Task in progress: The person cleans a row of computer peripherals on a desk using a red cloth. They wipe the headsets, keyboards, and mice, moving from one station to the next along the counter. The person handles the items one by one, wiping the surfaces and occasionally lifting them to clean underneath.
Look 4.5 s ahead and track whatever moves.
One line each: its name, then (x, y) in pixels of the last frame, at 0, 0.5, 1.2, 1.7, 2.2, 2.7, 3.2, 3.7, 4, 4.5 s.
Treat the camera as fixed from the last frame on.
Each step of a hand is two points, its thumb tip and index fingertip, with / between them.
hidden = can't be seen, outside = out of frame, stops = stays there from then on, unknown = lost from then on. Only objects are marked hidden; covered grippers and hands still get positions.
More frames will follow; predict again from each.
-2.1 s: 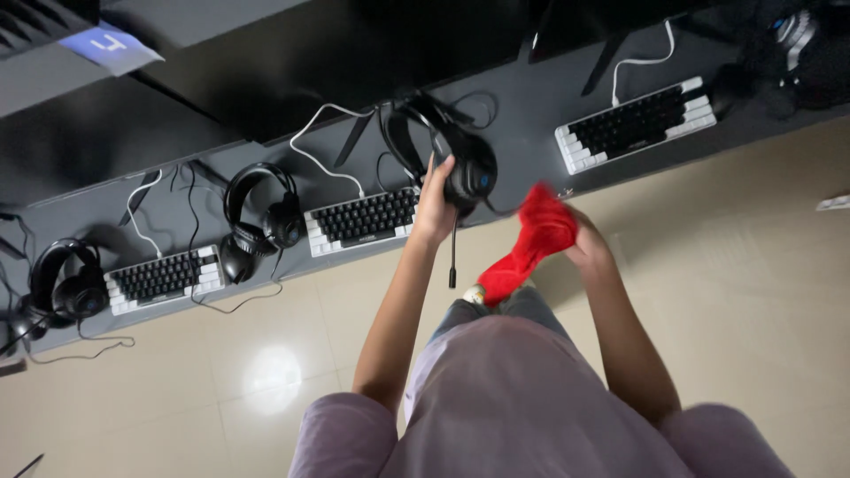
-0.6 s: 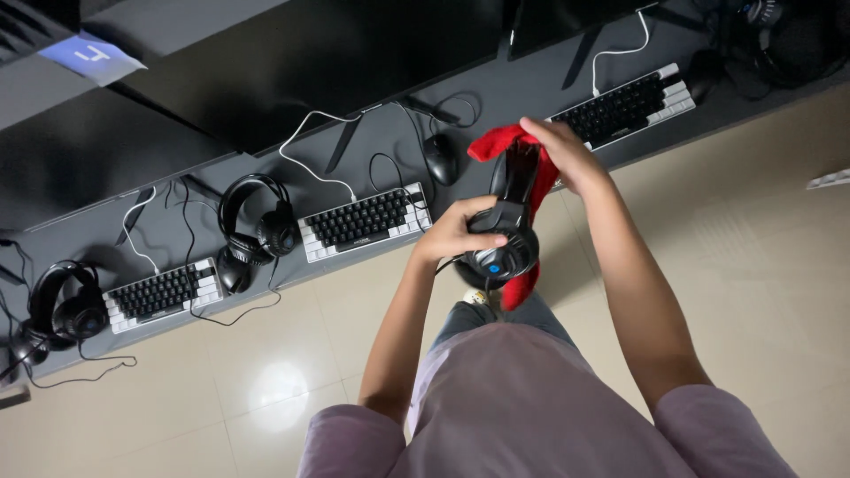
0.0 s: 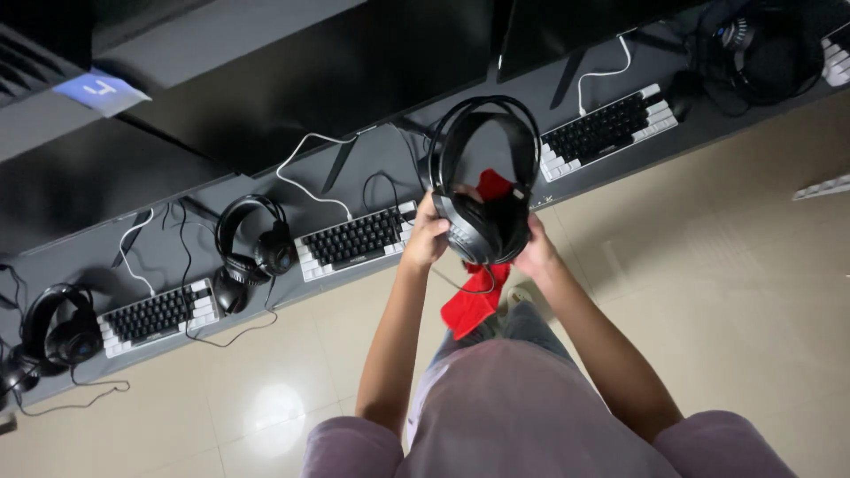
black headset with microphone: (483, 183) (453, 179) (485, 209) (447, 177) (454, 194) (487, 197) (460, 170) (467, 188) (481, 195) (440, 169)
red cloth: (481, 272) (537, 194) (493, 196) (465, 211) (489, 228) (483, 255) (465, 233) (488, 235) (501, 256) (528, 213)
left hand: (449, 232)/(468, 201) (497, 190)/(489, 153) (489, 194)/(507, 189) (432, 176)/(462, 178) (452, 188)/(440, 189) (475, 238)/(458, 201) (430, 187)/(426, 169) (401, 181)/(435, 178) (438, 203)/(478, 209) (397, 191)/(420, 183)
right hand: (534, 210)/(495, 202) (493, 213)/(518, 176) (512, 188)/(511, 146) (470, 250)/(460, 214) (507, 213)/(488, 205) (464, 218)/(445, 240) (457, 246)/(458, 238) (480, 221)/(482, 212) (537, 190)/(511, 191) (569, 187)/(558, 177)

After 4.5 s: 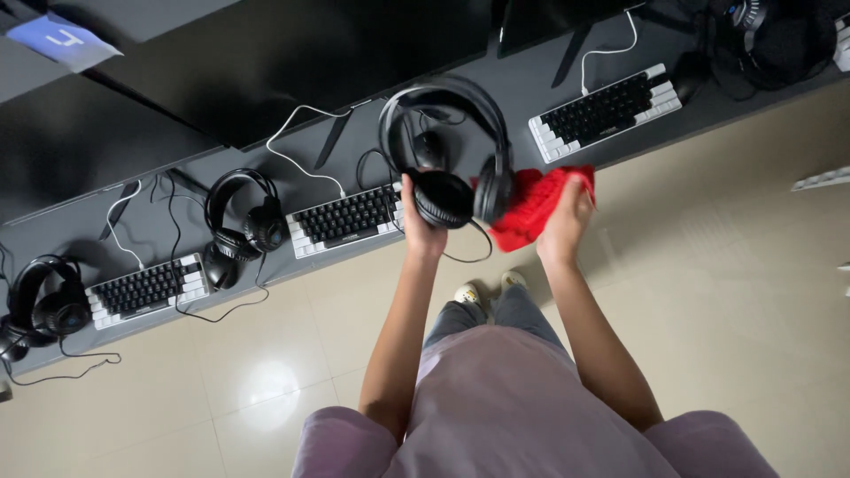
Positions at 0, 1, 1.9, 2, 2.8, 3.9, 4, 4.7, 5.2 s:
black headset with microphone: (448, 157) (522, 162) (505, 154) (498, 153) (487, 194) (487, 210) (486, 211) (455, 167) (467, 142)
red cloth: (535, 204) (496, 201) (505, 205) (536, 188) (505, 188) (499, 201) (496, 216) (539, 214) (492, 234)
left hand: (403, 179)/(427, 171) (476, 183)/(461, 157) (458, 174)/(448, 157) (462, 180)/(450, 165) (483, 221)/(464, 183) (487, 239)/(481, 215) (488, 234)/(482, 210) (427, 132)/(433, 132) (513, 167)/(451, 117)
right hand: (579, 178)/(568, 168) (489, 192)/(470, 196) (532, 190)/(519, 186) (563, 186)/(558, 175) (489, 223)/(480, 206) (508, 182)/(497, 185) (505, 189)/(492, 192) (575, 200)/(544, 190) (507, 203)/(495, 200)

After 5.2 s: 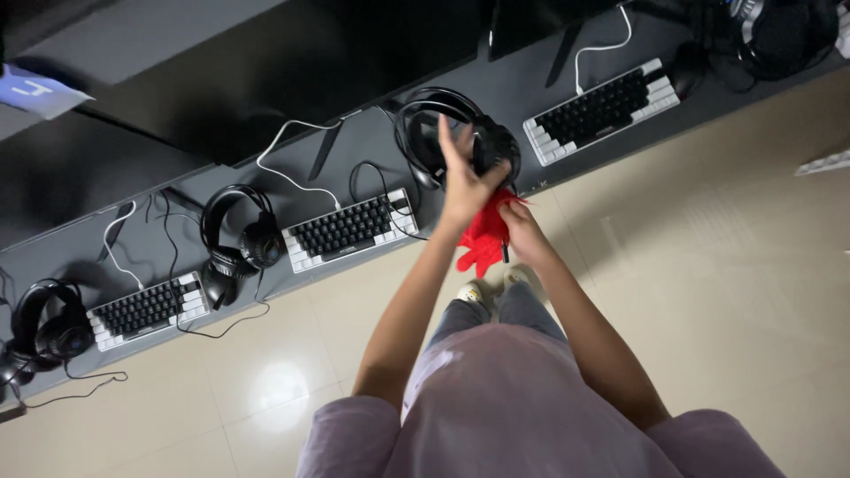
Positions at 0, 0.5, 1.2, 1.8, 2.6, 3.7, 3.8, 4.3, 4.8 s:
black headset with microphone: (457, 142) (433, 140) (324, 194) stops
red cloth: (487, 232) (506, 229) (502, 189) (505, 200) (497, 172) (512, 185) (515, 184) (528, 174) (532, 162)
black and white keyboard: (600, 112) (600, 112) (600, 112) (600, 112) (455, 168) (473, 165) (474, 161) (472, 154) (470, 165)
left hand: (506, 165)/(442, 117) (482, 158)/(469, 114) (486, 163)/(481, 164) (461, 183)/(463, 186) (441, 219)/(407, 169) (466, 240)/(423, 181) (463, 243)/(420, 184) (452, 244)/(409, 190) (434, 232)/(398, 188)
right hand: (501, 202)/(490, 198) (515, 209)/(507, 212) (544, 157)/(514, 147) (515, 175)/(497, 169) (498, 168)/(485, 154) (489, 194)/(490, 186) (494, 183)/(492, 170) (518, 140)/(526, 123) (520, 156)/(529, 125)

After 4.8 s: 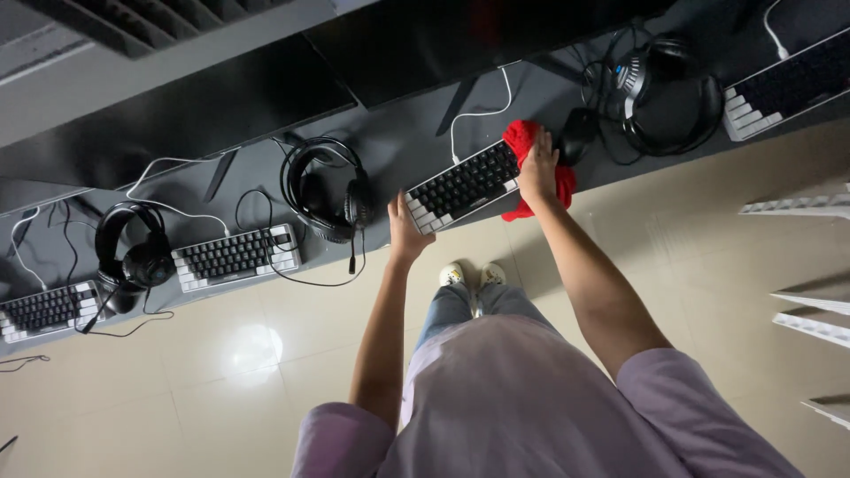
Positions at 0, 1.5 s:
red cloth: (538, 169) (515, 189)
left hand: (434, 235)/(399, 188) (509, 230)/(468, 158)
right hand: (527, 161)/(538, 130) (502, 225)/(501, 194)

